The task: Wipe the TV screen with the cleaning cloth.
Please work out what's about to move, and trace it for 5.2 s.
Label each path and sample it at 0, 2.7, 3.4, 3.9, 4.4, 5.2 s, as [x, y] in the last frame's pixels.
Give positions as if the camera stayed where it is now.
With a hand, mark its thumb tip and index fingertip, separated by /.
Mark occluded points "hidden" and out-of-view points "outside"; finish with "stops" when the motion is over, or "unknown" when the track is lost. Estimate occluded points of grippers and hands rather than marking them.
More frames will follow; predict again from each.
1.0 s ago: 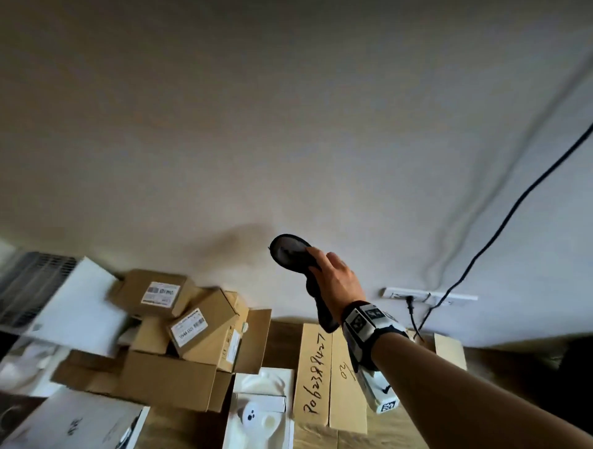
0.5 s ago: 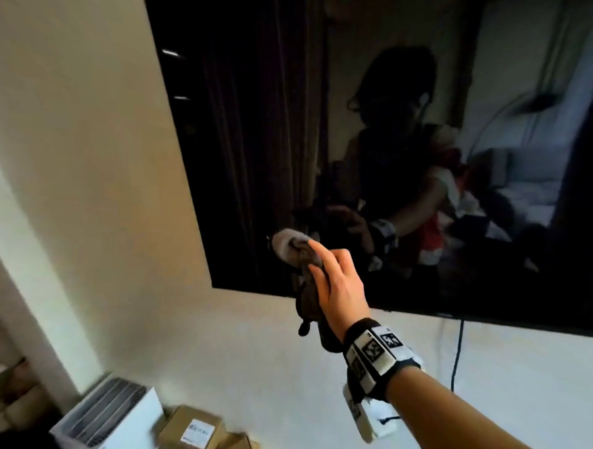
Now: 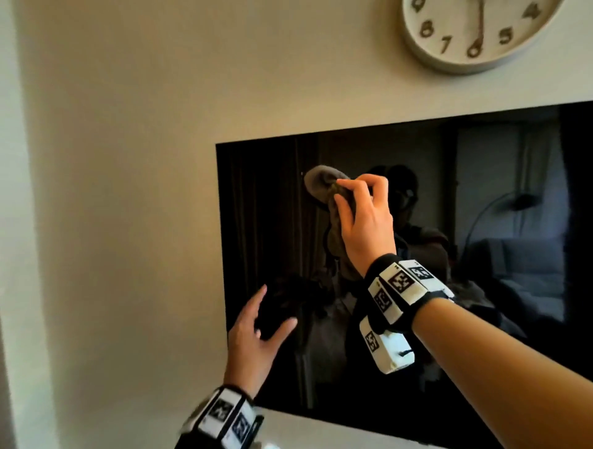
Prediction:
gray and yellow cleaning cloth: hidden hidden [370, 145] [421, 129] [464, 129] [514, 129]

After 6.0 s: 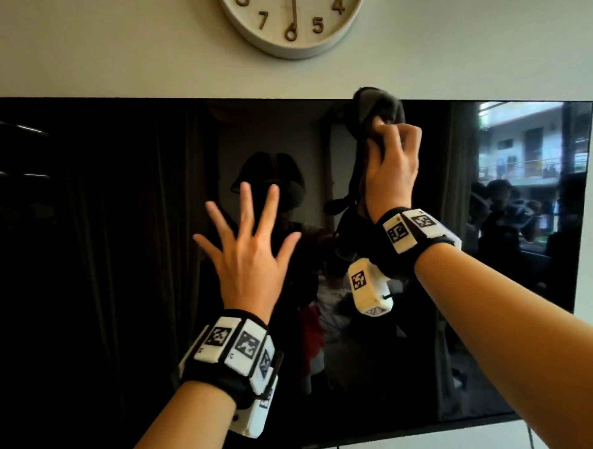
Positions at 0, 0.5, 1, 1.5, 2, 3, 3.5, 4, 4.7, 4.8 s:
gray and yellow cleaning cloth: [375, 113] [413, 114] [385, 133] [456, 123] [500, 118] [579, 115] [588, 149] [516, 208] [549, 208] [590, 204]
left hand: [292, 233]/[265, 191] [332, 238]/[301, 193] [332, 237]/[302, 194] [415, 235]/[384, 184] [416, 244]/[386, 194] [436, 252]/[400, 206] [472, 265]/[443, 211] stops
right hand: [365, 145]/[369, 130] [405, 144]/[409, 132] [394, 155]/[397, 144] [449, 153]/[453, 140] [494, 149]/[496, 136] [562, 142]/[563, 131] [568, 178]/[571, 167] [531, 227]/[531, 213] [547, 232]/[549, 221] [562, 228]/[567, 218]

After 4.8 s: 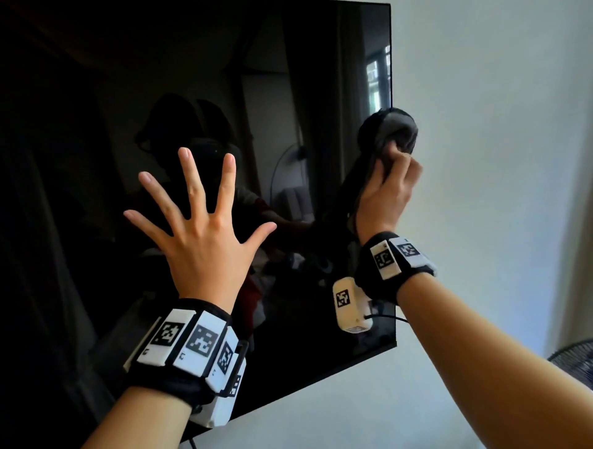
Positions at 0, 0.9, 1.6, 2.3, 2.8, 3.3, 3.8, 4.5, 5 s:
gray and yellow cleaning cloth: [394, 135] [347, 138] [285, 151] [161, 174] [175, 146] [156, 156] outside outside outside
left hand: [273, 223]/[226, 160] [238, 279]/[178, 211] [218, 283]/[161, 223] [110, 352]/[33, 277] [110, 347]/[31, 276] [107, 346]/[30, 277] outside outside outside
right hand: [372, 167]/[377, 155] [331, 172]/[335, 158] [269, 186]/[277, 169] [183, 205]/[172, 185] [167, 192]/[167, 170] [161, 199]/[157, 177] [46, 239]/[25, 214] outside outside

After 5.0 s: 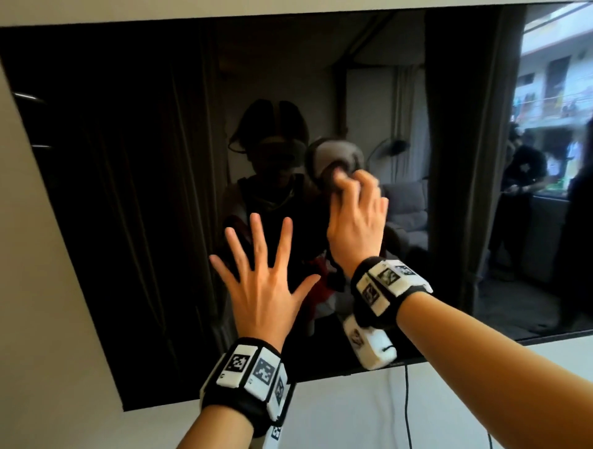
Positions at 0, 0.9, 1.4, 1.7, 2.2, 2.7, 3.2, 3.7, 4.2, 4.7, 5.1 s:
gray and yellow cleaning cloth: [335, 163] [311, 148] [242, 161] [191, 180] [183, 180] [137, 187] [94, 275] [109, 251] [149, 279] [197, 281] [246, 262]
left hand: [318, 274]/[283, 223] [281, 276]/[237, 224] [256, 314]/[194, 259] [254, 314]/[194, 264] [241, 320]/[178, 279] [223, 328]/[153, 304] [213, 349]/[143, 327] [216, 354]/[142, 336] [216, 355]/[143, 336] [221, 353]/[151, 333] [253, 340]/[208, 309]
right hand: [346, 192]/[349, 173] [308, 183]/[311, 163] [258, 192]/[250, 171] [217, 201]/[205, 180] [205, 208]/[194, 185] [165, 215]/[143, 192] [133, 277]/[103, 262] [139, 271]/[121, 250] [179, 287]/[157, 272] [221, 295]/[201, 280] [265, 277]/[251, 260]

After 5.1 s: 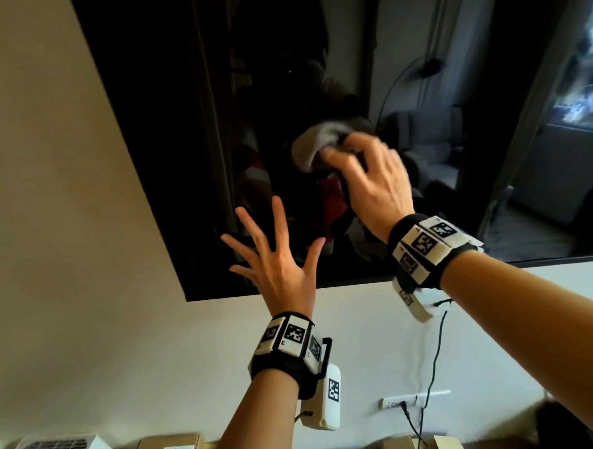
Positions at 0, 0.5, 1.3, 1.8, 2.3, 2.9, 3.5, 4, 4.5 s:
gray and yellow cleaning cloth: [324, 146] [381, 137] [460, 146] [522, 145] [579, 140] [585, 165] outside outside outside
left hand: [326, 237]/[276, 202] [323, 238]/[275, 205] [402, 211]/[371, 175] [397, 211]/[366, 180] [413, 210]/[389, 176] [507, 193]/[496, 154] [503, 194]/[487, 160] [502, 194]/[488, 159] outside
right hand: [344, 167]/[335, 142] [387, 155]/[385, 136] [459, 175]/[464, 155] [499, 178]/[516, 158] [545, 170]/[564, 155] [574, 185]/[588, 173] [592, 186]/outside outside outside

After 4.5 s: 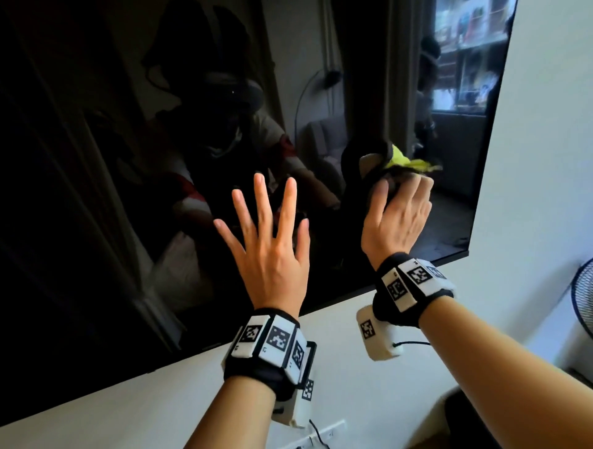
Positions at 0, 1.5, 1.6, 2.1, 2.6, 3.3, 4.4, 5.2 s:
gray and yellow cleaning cloth: [394, 167] [432, 190] [460, 188] [459, 225] [452, 237] [384, 253] [304, 286] [200, 322]
left hand: [301, 223]/[287, 185] [306, 214]/[289, 183] [306, 214]/[288, 183] [308, 216]/[288, 184] [312, 226]/[293, 191] [284, 276]/[270, 234] [173, 311]/[151, 262] [35, 344]/outside
right hand: [377, 185]/[385, 186] [426, 207]/[430, 201] [438, 208]/[442, 202] [430, 233]/[444, 226] [419, 239]/[431, 239] [355, 258]/[372, 257] [275, 289]/[301, 285] [170, 329]/[203, 321]

